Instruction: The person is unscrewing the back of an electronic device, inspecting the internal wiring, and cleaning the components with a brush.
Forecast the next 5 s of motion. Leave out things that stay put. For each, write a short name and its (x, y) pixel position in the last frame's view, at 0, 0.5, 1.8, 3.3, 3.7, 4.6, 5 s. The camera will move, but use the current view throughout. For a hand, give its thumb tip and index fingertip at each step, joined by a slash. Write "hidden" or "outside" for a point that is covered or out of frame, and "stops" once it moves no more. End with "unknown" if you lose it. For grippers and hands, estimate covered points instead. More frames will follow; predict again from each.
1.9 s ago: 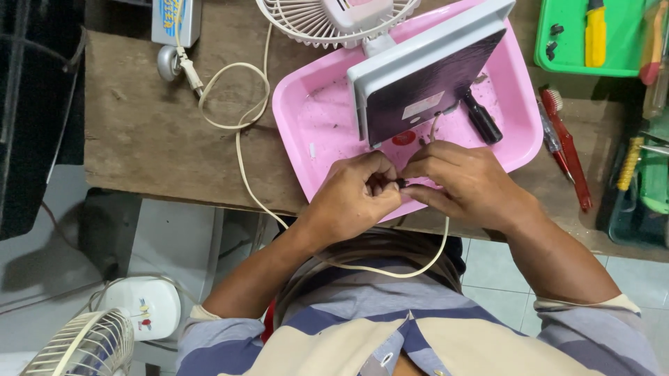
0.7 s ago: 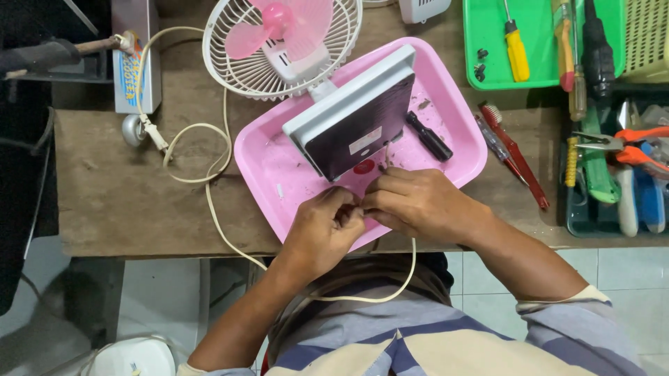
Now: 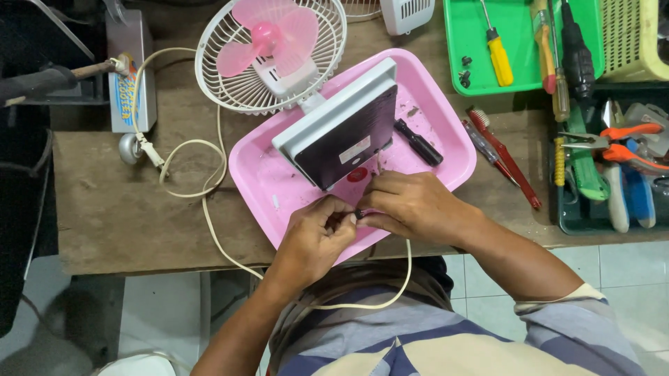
small black rubber foot: (359, 214) (359, 215) (359, 218) (373, 193) (371, 205) (369, 205) (375, 209)
left hand: (352, 220)/(353, 221) (356, 221)/(355, 220) (355, 223)/(357, 222) (343, 222)/(339, 214) (377, 213)/(369, 199) (364, 213)/(364, 198) (373, 211)/(375, 201)
right hand: (360, 218)/(365, 208) (363, 219)/(366, 211) (362, 223)/(365, 211) (377, 194)/(370, 188) (378, 199)/(372, 199) (378, 207)/(368, 197) (380, 206)/(372, 201)

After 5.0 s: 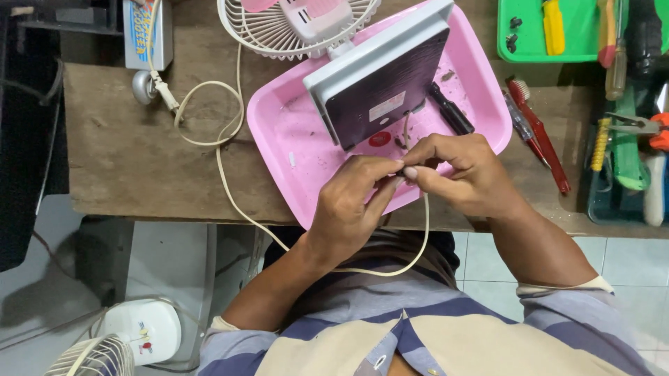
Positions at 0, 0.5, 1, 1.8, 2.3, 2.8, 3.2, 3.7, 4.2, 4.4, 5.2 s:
small black rubber foot: (401, 172) (400, 172) (399, 178) (394, 184) (396, 182) (385, 185) (379, 184) (381, 185) (380, 182) (379, 181) (388, 186)
wooden paintbrush with red tip: (607, 29) (607, 29) (607, 29) (607, 29) (607, 29) (607, 29) (607, 29) (620, 12) (666, 3) (620, 28) (532, 203)
left hand: (400, 175)/(405, 163) (396, 181)/(397, 161) (394, 184)/(394, 169) (390, 186)/(397, 173) (398, 188)/(397, 174) (388, 197)/(388, 176) (374, 190)/(387, 171) (376, 193)/(383, 180) (374, 181)/(391, 182) (372, 184)/(384, 174) (388, 194)/(395, 176)
right hand: (407, 171)/(399, 165) (429, 136)/(419, 153) (404, 182)/(403, 176) (405, 189)/(411, 183) (400, 190)/(404, 184) (569, 40)/(576, 27) (617, 21)/(640, 13) (622, 31)/(633, 17) (652, 35)/(660, 41) (658, 57)/(651, 39) (495, 199)/(488, 181)

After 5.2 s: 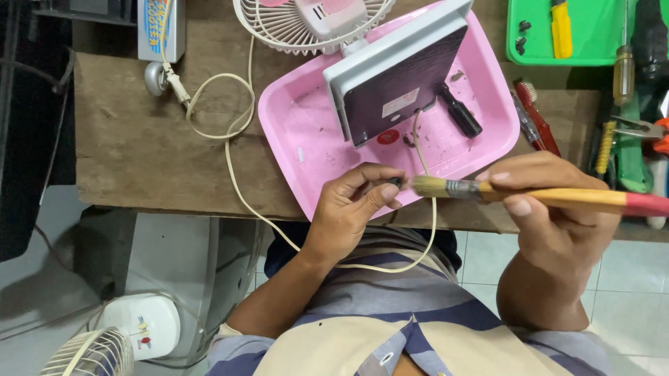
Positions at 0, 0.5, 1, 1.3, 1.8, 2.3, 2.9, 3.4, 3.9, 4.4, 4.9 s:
wooden paintbrush with red tip: (544, 195) (501, 196) (499, 190) (487, 182) (524, 184) (495, 167) (492, 164) (507, 151) (528, 192) (519, 196) (514, 200)
left hand: (395, 190)/(402, 173) (393, 189)/(397, 174) (390, 187)/(390, 172) (385, 185)/(389, 179) (384, 185)/(387, 182) (382, 181)/(393, 179) (397, 191)/(385, 163) (396, 196)/(385, 163) (382, 187)/(391, 175) (388, 191)/(396, 182) (384, 188)/(395, 176)
right hand: (502, 196)/(495, 179) (457, 176)/(462, 173) (450, 178)/(458, 171) (443, 173)/(453, 162) (477, 182)/(476, 166) (450, 160)/(456, 149) (451, 168)/(453, 155) (467, 154)/(473, 140) (483, 183)/(491, 168) (474, 194)/(480, 182) (464, 206)/(473, 211)

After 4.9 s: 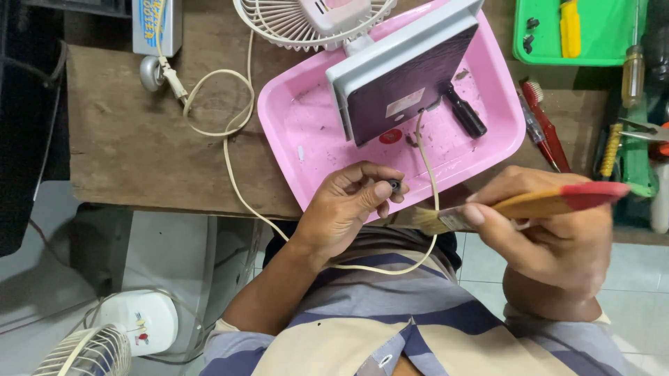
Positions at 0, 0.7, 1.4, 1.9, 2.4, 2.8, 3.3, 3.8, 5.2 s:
small black rubber foot: (394, 185) (391, 184) (391, 176) (391, 177) (392, 180) (393, 182) (395, 185) (353, 184) (382, 192)
wooden paintbrush with red tip: (523, 206) (542, 187) (545, 205) (544, 200) (514, 183) (540, 206) (517, 192) (502, 197) (502, 216)
left hand: (387, 189)/(398, 178) (384, 184)/(395, 179) (387, 181)/(385, 170) (386, 180)/(394, 170) (385, 183)/(386, 175) (405, 195)/(402, 170) (400, 192)/(364, 149) (364, 191)/(344, 168) (387, 206)/(381, 187)
right hand: (470, 211)/(479, 217) (495, 168)/(506, 154) (510, 189)/(514, 180) (511, 184)/(514, 178) (472, 174)/(479, 160) (497, 197)/(502, 183) (476, 194)/(481, 182) (462, 191)/(471, 178) (462, 209)/(466, 196)

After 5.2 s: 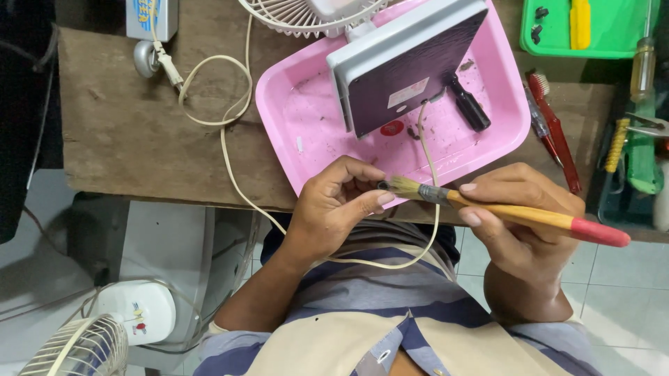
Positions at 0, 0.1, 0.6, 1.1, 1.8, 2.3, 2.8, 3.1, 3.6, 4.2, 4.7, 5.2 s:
small black rubber foot: (384, 185) (382, 185) (380, 188) (378, 204) (377, 199) (376, 195) (380, 193) (382, 192) (382, 190) (382, 189) (386, 186) (384, 183)
wooden paintbrush with red tip: (507, 212) (506, 212) (537, 205) (531, 219) (495, 232) (522, 213) (508, 211) (516, 190) (490, 179) (567, 144) (621, 16) (594, 29)
left hand: (389, 199)/(383, 180) (389, 199)/(382, 182) (389, 201)/(376, 184) (379, 209)/(373, 189) (375, 202)/(366, 187) (375, 197)/(366, 189) (383, 194)/(372, 192) (380, 193)/(372, 190) (382, 193)/(374, 192) (381, 190)/(375, 178) (386, 193)/(384, 180) (381, 187)/(388, 175)
right hand: (466, 204)/(470, 191) (463, 205)/(472, 192) (495, 195)/(504, 184) (523, 224)/(513, 200) (451, 222)/(466, 205) (484, 214)/(495, 191) (450, 227)/(453, 208) (478, 211)/(477, 185) (461, 210)/(450, 194) (527, 151)/(533, 132) (596, 20)/outside (594, 33)/(593, 8)

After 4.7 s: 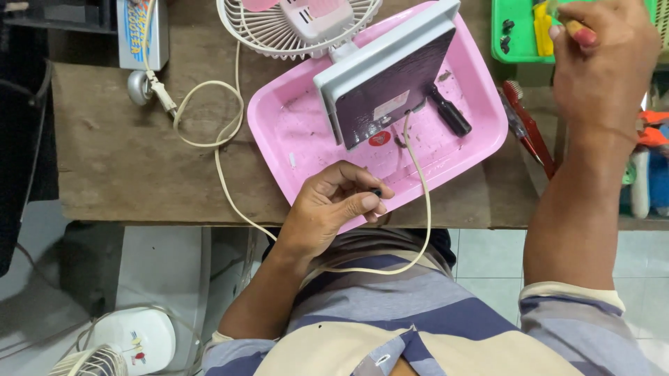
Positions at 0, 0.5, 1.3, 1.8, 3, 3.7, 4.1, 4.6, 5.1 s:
small black rubber foot: (376, 193) (374, 191) (364, 183) (363, 181) (362, 181) (365, 180) (362, 178) (360, 178) (360, 171)
wooden paintbrush with red tip: (573, 27) (553, 39) (542, 40) stops
red toothbrush: (530, 126) (530, 126) (522, 125) (535, 120) (397, 195) (412, 192) (406, 192) (396, 192) (399, 187)
left hand: (377, 200)/(375, 188) (372, 195)/(378, 183) (363, 186)/(364, 175) (360, 184)/(362, 174) (358, 184)/(354, 158) (359, 181)/(358, 158) (355, 175)/(357, 160) (355, 179)/(360, 175) (353, 174)/(358, 167)
right hand: (554, 30)/(562, 10) (555, 42)/(552, 20) (534, 112)/(538, 123) (540, 127)/(550, 113) (410, 204)/(402, 191) (427, 203)/(415, 195) (419, 202)/(410, 194) (411, 203)/(404, 190) (413, 197)/(406, 182)

